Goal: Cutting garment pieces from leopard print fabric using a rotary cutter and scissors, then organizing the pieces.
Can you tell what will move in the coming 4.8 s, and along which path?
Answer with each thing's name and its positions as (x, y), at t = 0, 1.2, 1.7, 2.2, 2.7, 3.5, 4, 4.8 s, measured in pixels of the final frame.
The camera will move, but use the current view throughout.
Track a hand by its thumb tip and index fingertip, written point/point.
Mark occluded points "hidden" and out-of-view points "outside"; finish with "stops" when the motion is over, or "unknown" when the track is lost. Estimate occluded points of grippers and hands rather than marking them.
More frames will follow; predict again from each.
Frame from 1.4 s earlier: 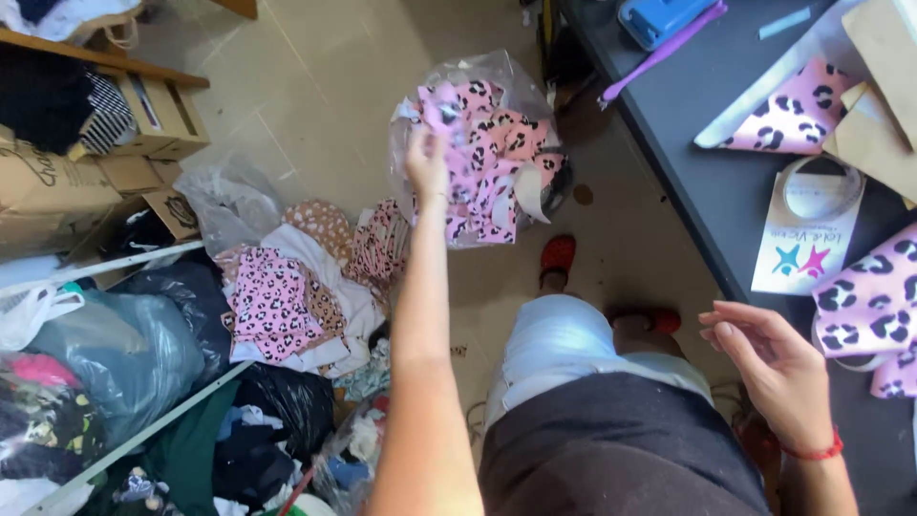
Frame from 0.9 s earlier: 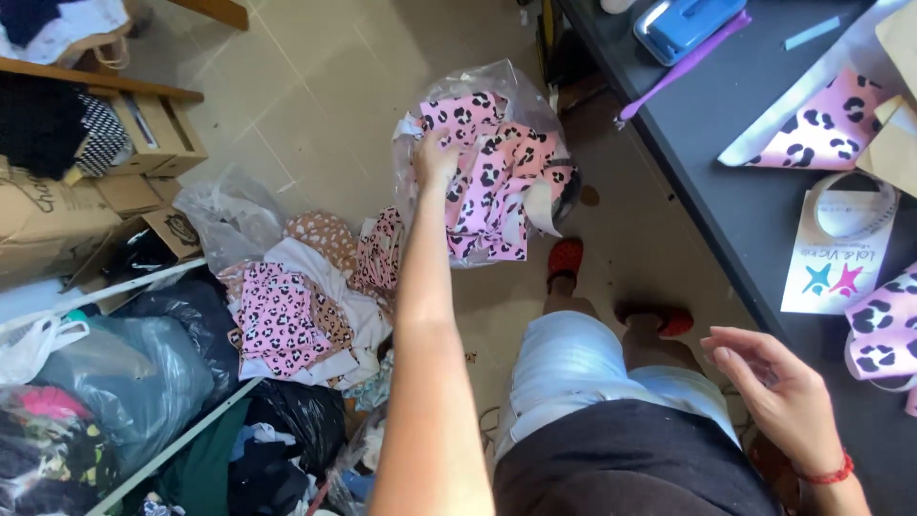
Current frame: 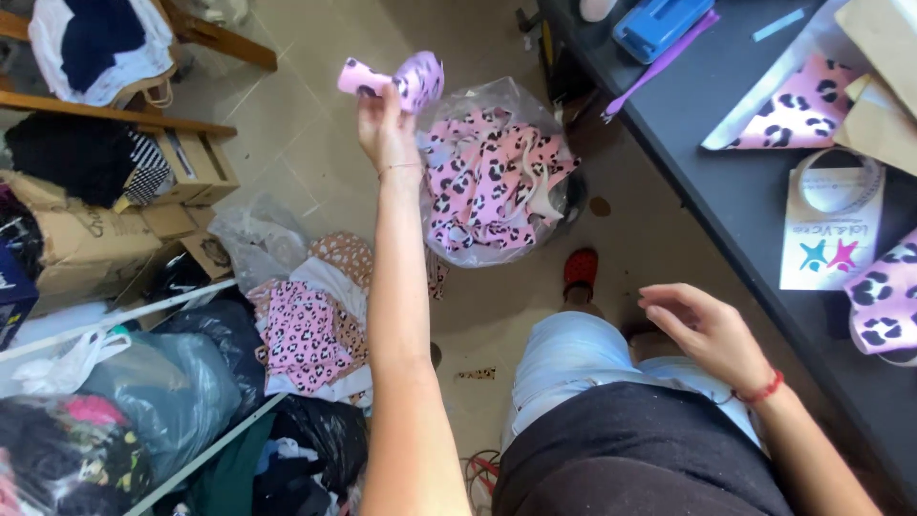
triangular pink leopard fabric: (394, 82) outside outside outside outside outside outside outside
left hand: (390, 88)/(376, 79) outside outside outside outside outside outside outside
right hand: (650, 313)/(640, 297) outside outside outside outside outside outside outside

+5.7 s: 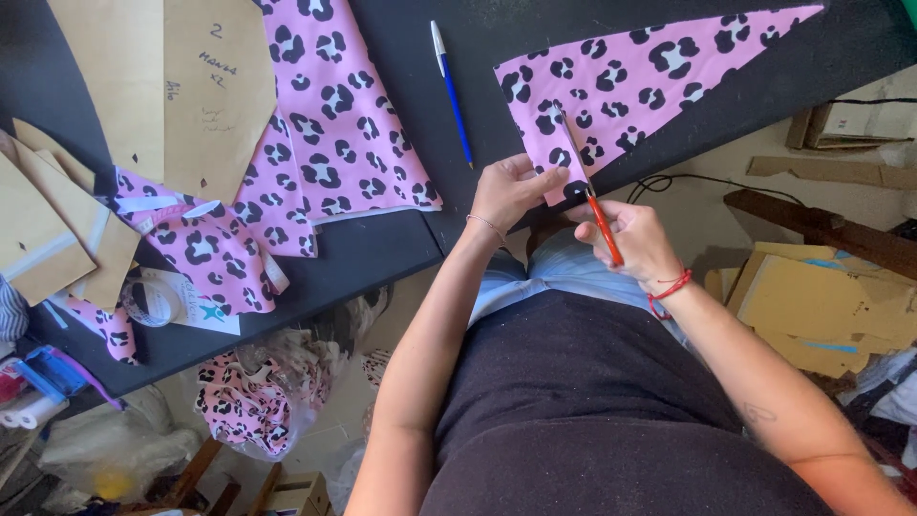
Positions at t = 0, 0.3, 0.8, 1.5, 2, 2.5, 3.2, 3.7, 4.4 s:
orange-handled scissors: (592, 198) (588, 183) (572, 154) (558, 127) (556, 122) (610, 232) (544, 224) (543, 231) (533, 233)
wide pink leopard fabric strip: hidden hidden hidden (528, 138) (526, 148) (494, 189) (488, 204) (489, 201) (481, 225)
left hand: (568, 171)/(556, 171) (568, 176)/(559, 170) (558, 181)/(554, 179) (541, 189)/(536, 192) (538, 204)/(534, 207) (468, 249)/(463, 239) (490, 249)/(483, 218) (485, 212)/(484, 212) (488, 225)/(486, 230)
right hand: (569, 224)/(574, 215) (566, 204)/(575, 207) (552, 176)/(570, 193) (546, 142)/(560, 175) (545, 145)/(556, 168) (632, 269)/(604, 257) (551, 260)/(539, 243) (557, 276)/(542, 245) (538, 277)/(526, 245)

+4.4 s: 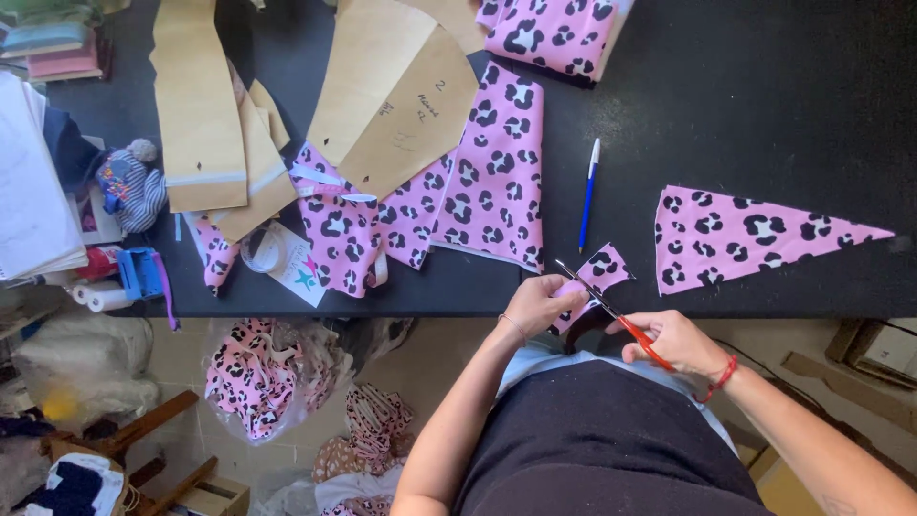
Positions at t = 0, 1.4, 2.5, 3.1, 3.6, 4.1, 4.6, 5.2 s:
orange-handled scissors: (619, 318) (686, 317) (697, 341) (698, 335) (699, 338) (695, 321) (692, 320) (684, 305)
left hand: (586, 296)/(579, 300) outside (692, 274)/(673, 272) (673, 287)/(665, 278) (672, 286)/(666, 279) (687, 280)/(672, 280) (678, 257)/(659, 258) (678, 239)/(656, 238)
right hand: (613, 355)/(605, 326) (670, 339)/(658, 317) (689, 365)/(669, 350) (690, 355)/(673, 342) (677, 358)/(677, 344) (675, 334)/(670, 325) (673, 339)/(671, 329) (662, 323)/(663, 309)

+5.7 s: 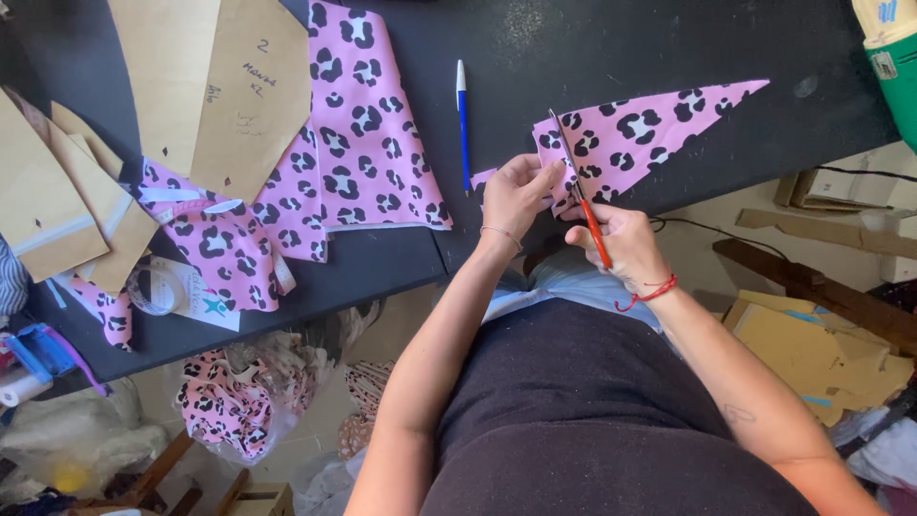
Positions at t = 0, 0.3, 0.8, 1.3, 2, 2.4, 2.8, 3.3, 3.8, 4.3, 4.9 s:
orange-handled scissors: (583, 198) (580, 188) (602, 213) (594, 226) (590, 220) (606, 163) (602, 179) (559, 194) (550, 188) (548, 160) (599, 155)
narrow pink leopard fabric strip: hidden (552, 159) (534, 149) (545, 180) (545, 188) (522, 171) (509, 147) (501, 141) (488, 132) (377, 55) outside
left hand: (562, 160)/(555, 163) (564, 166)/(559, 167) (538, 160)/(533, 144) (563, 183)/(555, 172) (559, 192)/(554, 184) (539, 173)/(524, 150) (499, 146)/(485, 146) (524, 139)/(503, 114) (509, 129)/(495, 109) (388, 47)/(412, 58) outside
right hand: (567, 231)/(571, 216) (561, 215)/(566, 210) (611, 250)/(577, 232) (582, 269)/(577, 230) (574, 270)/(575, 228) (548, 211)/(577, 185) (573, 215)/(579, 203) (536, 239)/(539, 198) (523, 228)/(533, 197) (522, 195)/(521, 170) (562, 188)/(568, 162)

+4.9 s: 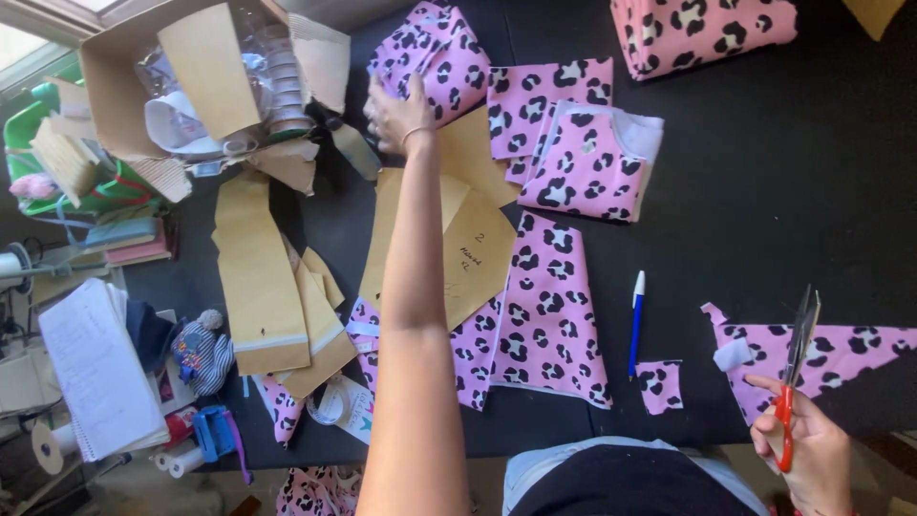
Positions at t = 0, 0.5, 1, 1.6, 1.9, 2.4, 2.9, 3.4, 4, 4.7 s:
triangular pink leopard fabric: (802, 358) (802, 358) (802, 358) (802, 358) (798, 361) (768, 359) (768, 366) (752, 353) (760, 367) (774, 382)
orange-handled scissors: (789, 387) (807, 438) outside (825, 483) (824, 478) (769, 456) (772, 465) (768, 454) (766, 445) (757, 431)
small square leopard fabric offcut: (659, 386) (659, 386) (664, 384) (648, 359) stops
small white fabric scrap: (732, 354) (732, 354) (732, 354) (732, 354) (723, 351) (695, 350) (629, 319) stops
left hand: (413, 74)/(373, 75) (639, 361)/(650, 365) (707, 424)/(702, 413) (783, 439)/(763, 420) (725, 372)/(717, 361) (699, 368)/(687, 358) (737, 420)/(715, 418) (718, 404)/(701, 391) (725, 402)/(700, 401) (736, 396)/(707, 403)
right hand: (748, 408)/(750, 380) (804, 486)/(788, 426) outside outside/(794, 479) (817, 513)/(791, 480) (758, 489)/(743, 456) (772, 502)/(747, 468) (760, 491)/(750, 459) (755, 476)/(742, 446) (742, 456)/(738, 427)

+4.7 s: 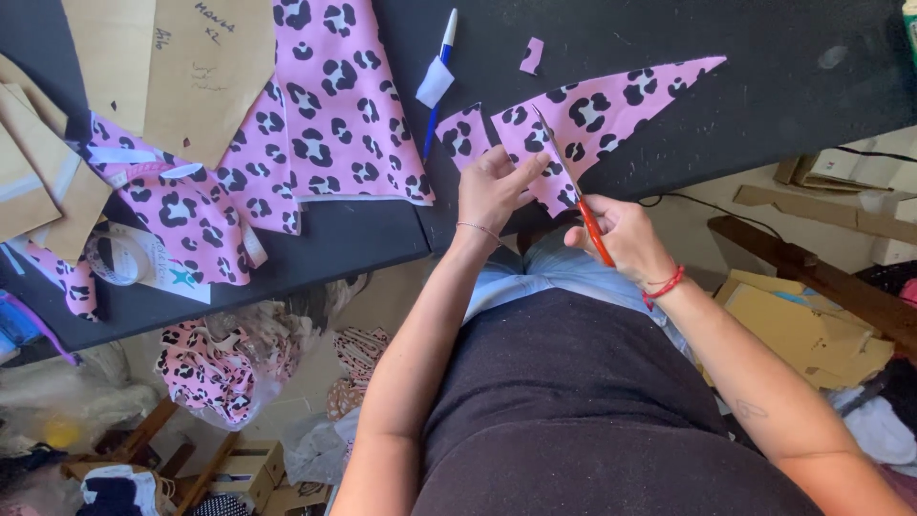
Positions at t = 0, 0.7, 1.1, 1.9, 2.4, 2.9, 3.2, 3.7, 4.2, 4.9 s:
triangular pink leopard fabric: (585, 126) (593, 119) (597, 114) (605, 108) stops
orange-handled scissors: (580, 201) (572, 182) (571, 181) (578, 217) (577, 215) (580, 214) (574, 205) (575, 205) (605, 130) (574, 173)
short pink leopard fabric strip: hidden hidden (533, 159) (506, 185) (506, 186) (505, 185) (509, 192) (510, 195) (523, 148) (512, 95)
left hand: (546, 154)/(522, 172) (542, 147)/(530, 154) (540, 153)/(528, 165) (525, 184)/(520, 184) (528, 179)/(524, 176) (529, 176)/(527, 171) (533, 169)/(532, 172) (533, 174)/(534, 178) (527, 154)/(506, 135) (524, 98)/(514, 84)
right hand: (562, 228)/(566, 202) (551, 217)/(558, 208) (550, 217)/(561, 202) (573, 267)/(560, 216) (569, 268)/(559, 214) (564, 270)/(564, 221) (559, 261)/(560, 204) (558, 260)/(560, 207) (549, 170)/(580, 145) (564, 223)/(544, 180)

